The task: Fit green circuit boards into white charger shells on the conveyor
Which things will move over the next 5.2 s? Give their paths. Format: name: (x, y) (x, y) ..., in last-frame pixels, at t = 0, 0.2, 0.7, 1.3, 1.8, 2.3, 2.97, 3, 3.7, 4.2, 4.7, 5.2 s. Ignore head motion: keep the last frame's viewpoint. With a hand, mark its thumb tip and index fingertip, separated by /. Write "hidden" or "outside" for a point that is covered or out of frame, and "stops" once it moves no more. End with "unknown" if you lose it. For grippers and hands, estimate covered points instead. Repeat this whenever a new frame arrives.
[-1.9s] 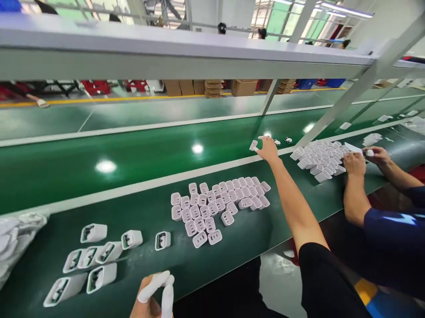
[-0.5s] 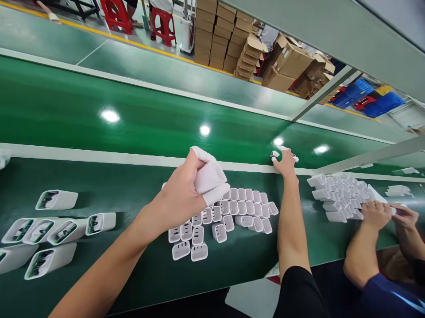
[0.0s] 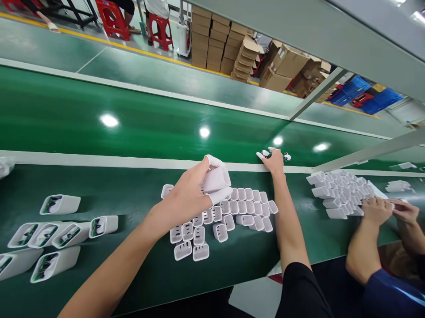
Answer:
white charger shell: (216, 179) (218, 176) (218, 181) (217, 185) (216, 185) (216, 186) (214, 178) (215, 178) (222, 185) (216, 185) (234, 179) (236, 185)
green circuit board: (266, 154) (265, 153) (246, 204) (226, 203) (222, 201) (220, 199) (212, 181) (214, 180) (218, 190) hidden hidden hidden
left hand: (225, 190)/(222, 178) (223, 185)/(226, 172) (215, 185)/(227, 170) (209, 186)/(229, 179) (215, 188)/(231, 174) (215, 188)/(230, 178) (233, 196)/(225, 167) (233, 197)/(226, 167) (232, 201)/(228, 170) (234, 205)/(228, 166) (237, 210)/(225, 177) (236, 196)/(222, 178)
right hand: (260, 154)/(266, 149) (257, 152)/(261, 151) (245, 213)/(259, 182) (225, 212)/(244, 191) (224, 212)/(242, 190) (220, 212)/(238, 186) (219, 195)/(221, 189) (218, 194)/(220, 192) (228, 195)/(232, 207) (217, 193)/(224, 177) (239, 185)/(232, 169) (240, 185)/(230, 179)

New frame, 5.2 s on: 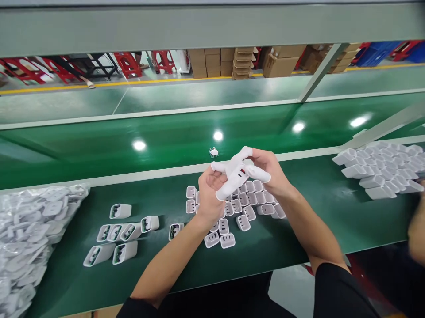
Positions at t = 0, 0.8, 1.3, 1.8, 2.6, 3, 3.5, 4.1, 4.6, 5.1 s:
white charger shell: (238, 172) (175, 154) (139, 170) stops
green circuit board: (214, 152) (214, 152) (204, 164) (269, 199) (250, 209) (256, 178) (281, 183) (247, 189) (247, 195) (236, 195)
white charger shell: hidden hidden hidden hidden hidden hidden (186, 191) (183, 204) (207, 191) (203, 195)
left hand: (240, 182)/(229, 170) (173, 155)/(172, 147) (195, 157)/(188, 150) (212, 174)/(210, 154) (227, 182)/(208, 165) (189, 192)/(192, 182) (174, 204)/(183, 195) (191, 217)/(179, 185) (212, 201)/(208, 179) (209, 196)/(215, 182)
right hand: (240, 172)/(236, 170) (325, 129)/(262, 146) (340, 130)/(270, 145) (231, 174)/(224, 163) (221, 190)/(214, 173) (232, 175)/(229, 154) (233, 175)/(228, 157) (254, 217)/(255, 181) (228, 223)/(241, 193) (221, 214)/(230, 189)

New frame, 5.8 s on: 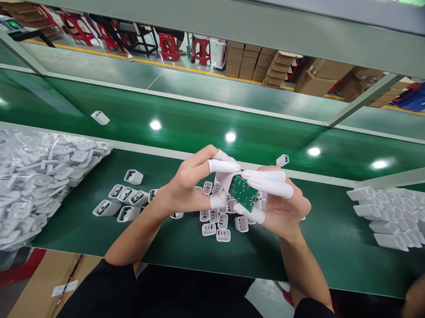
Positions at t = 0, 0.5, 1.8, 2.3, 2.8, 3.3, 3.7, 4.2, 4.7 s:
green circuit board: (244, 193) (241, 189) (241, 176) (238, 172) (237, 170) hidden hidden hidden hidden
white charger shell: (226, 182) (227, 182) (235, 180) (233, 176) (232, 175) (238, 176) (249, 178) stops
left hand: (229, 188)/(245, 173) (234, 194)/(245, 174) (239, 196)/(244, 173) (235, 188)/(240, 168) (233, 185)/(239, 167) (239, 201)/(240, 169) (253, 193)/(241, 171) (254, 189)/(239, 168) (255, 192)/(240, 172)
right hand: (233, 204)/(258, 180) (233, 197)/(248, 175) (239, 186)/(238, 180) (239, 184)/(241, 182) (239, 181)/(240, 178) (235, 191)/(242, 162) (255, 181)/(242, 164) (246, 170)/(239, 167) (248, 171)/(244, 171)

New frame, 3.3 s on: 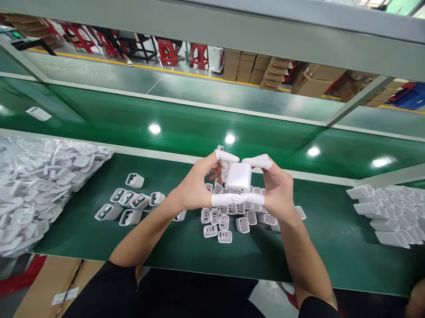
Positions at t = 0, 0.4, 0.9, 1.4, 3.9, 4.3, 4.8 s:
white charger shell: (238, 177) (245, 177) (239, 174) (240, 175) (103, 148) stops
white charger shell: (180, 216) (180, 216) (180, 216) (180, 216) (180, 216) (172, 216) (148, 237)
white charger shell: (157, 199) (157, 199) (157, 199) (157, 199) (157, 199) (157, 199) (148, 225)
green circuit board: hidden hidden hidden hidden (150, 201) (150, 201) (149, 218)
left hand: (240, 201)/(240, 170) (253, 193)/(241, 172) stops
right hand: (235, 192)/(242, 164) (254, 181)/(241, 165) (246, 171)/(239, 168) (248, 172)/(243, 172) (169, 240)/(166, 227) (166, 217)/(167, 204) (151, 236)/(144, 227)

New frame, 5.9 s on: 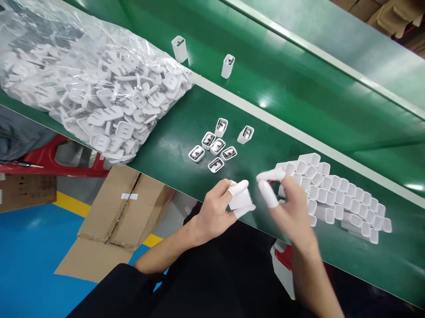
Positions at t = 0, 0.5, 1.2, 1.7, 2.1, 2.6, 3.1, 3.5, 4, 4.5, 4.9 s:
white charger shell: (240, 199) (244, 193) (247, 199) (248, 206) (249, 203) (258, 211) (254, 210) (257, 211) (257, 212) (269, 203) (296, 219)
green circuit board: hidden hidden hidden (269, 211) (303, 223) (296, 226) (300, 227) (300, 227) (286, 219) (277, 202) hidden
left hand: (246, 201)/(247, 186) (236, 189)/(239, 196) (249, 209)/(256, 193) (254, 224)/(247, 197) (250, 219)/(244, 194) (257, 231)/(253, 201) (252, 236)/(249, 202) (257, 235)/(251, 204) (257, 231)/(249, 200) (280, 222)/(263, 195) (287, 252)/(302, 190)
right hand: (258, 178)/(255, 176) (251, 193)/(244, 194) (254, 206)/(253, 206) (264, 220)/(266, 194) (279, 231)/(303, 210) (268, 237)/(301, 215) (271, 238)/(302, 216) (271, 237)/(301, 216) (261, 230)/(291, 202) (253, 219)/(292, 213) (277, 231)/(330, 205)

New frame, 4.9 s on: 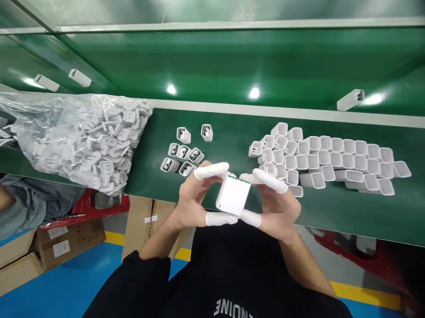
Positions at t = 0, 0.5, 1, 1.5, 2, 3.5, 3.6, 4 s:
white charger shell: (233, 196) (237, 171) (236, 175) (236, 177) (236, 186) (244, 175) (250, 171) (303, 96)
left hand: (237, 229)/(224, 168) (237, 197)/(225, 162) (236, 190)/(226, 167) (242, 196)/(227, 171) (234, 195)/(232, 180) (241, 179)/(239, 169) (243, 173)/(245, 164) (277, 80)/(273, 85)
right hand: (234, 212)/(258, 173) (242, 188)/(242, 158) (237, 191)/(243, 166) (238, 192)/(244, 174) (238, 190)/(236, 179) (245, 170)/(244, 169) (250, 165)/(248, 163) unknown

